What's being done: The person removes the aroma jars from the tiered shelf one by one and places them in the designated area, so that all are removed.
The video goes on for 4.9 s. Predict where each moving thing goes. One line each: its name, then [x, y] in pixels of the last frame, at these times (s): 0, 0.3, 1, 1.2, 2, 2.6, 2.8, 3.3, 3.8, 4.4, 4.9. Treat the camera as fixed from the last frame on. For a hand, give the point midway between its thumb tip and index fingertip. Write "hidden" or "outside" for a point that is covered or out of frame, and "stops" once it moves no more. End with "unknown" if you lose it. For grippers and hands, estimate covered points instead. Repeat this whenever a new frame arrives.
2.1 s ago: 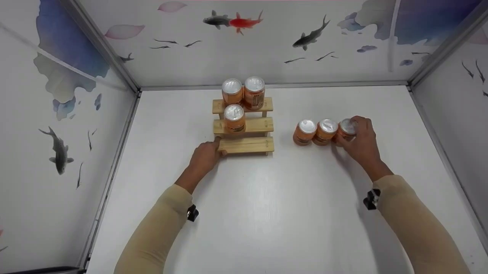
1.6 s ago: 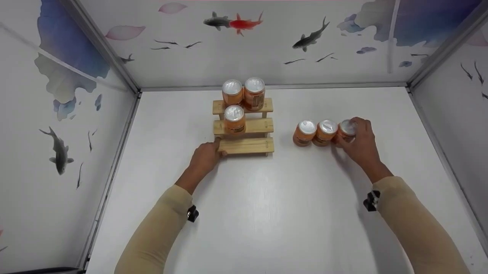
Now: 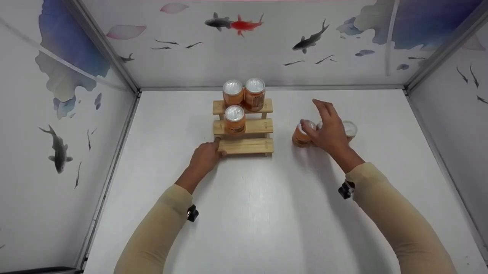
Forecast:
right hand: [310, 112] [297, 111] [274, 114] [269, 114] [249, 119] [242, 119] [240, 119] [238, 118] [236, 119] [236, 119] [242, 118]

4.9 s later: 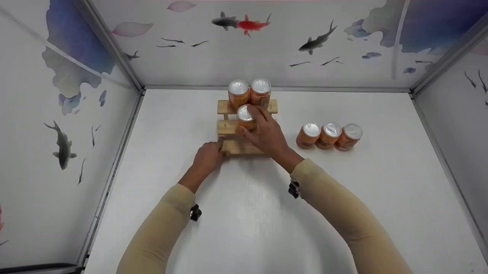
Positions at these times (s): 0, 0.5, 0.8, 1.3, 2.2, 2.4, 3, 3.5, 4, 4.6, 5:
orange can with silver lid: [247, 119] [257, 120] [265, 120] [280, 127] [295, 134] [298, 136] [303, 142] [307, 146] [310, 151] stops
right hand: [247, 118] [258, 119] [265, 120] [280, 125] [296, 134] [299, 136] [303, 141] [308, 146] [310, 150] stops

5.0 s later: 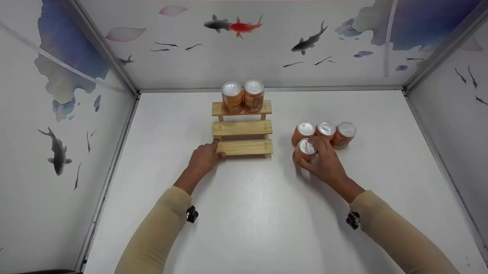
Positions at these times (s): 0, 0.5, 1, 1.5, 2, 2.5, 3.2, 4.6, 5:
right hand: [307, 150] [306, 150] [307, 145] [299, 129] [286, 117] [275, 110] [264, 103] [255, 96] [253, 94]

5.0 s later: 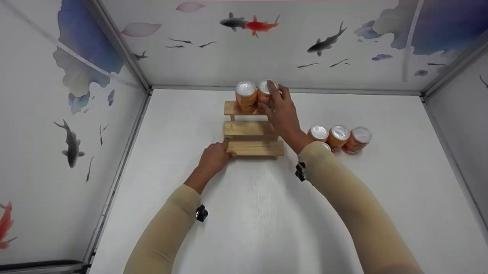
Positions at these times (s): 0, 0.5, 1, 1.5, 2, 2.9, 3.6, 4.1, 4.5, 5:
orange can with silver lid: [268, 96] [268, 96] [269, 97] [275, 100] [284, 107] [301, 115] [312, 120] [323, 123] [330, 127] [338, 132]
right hand: [267, 95] [267, 95] [269, 97] [275, 101] [283, 106] [301, 115] [312, 119] [323, 123] [329, 128] [337, 132]

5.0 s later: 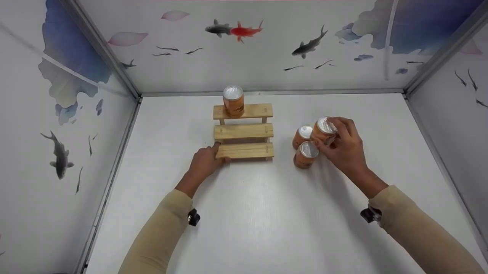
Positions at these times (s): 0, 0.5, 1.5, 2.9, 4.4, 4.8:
orange can with silver lid: [324, 131] [330, 136] [334, 141] [329, 153] stops
right hand: [324, 131] [330, 136] [334, 142] [328, 153] [327, 152] [328, 146]

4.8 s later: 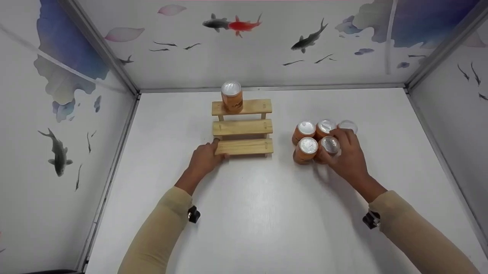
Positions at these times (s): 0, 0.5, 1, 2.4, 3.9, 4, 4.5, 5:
right hand: [328, 142] [319, 130] [302, 124] [257, 109] [235, 97] stops

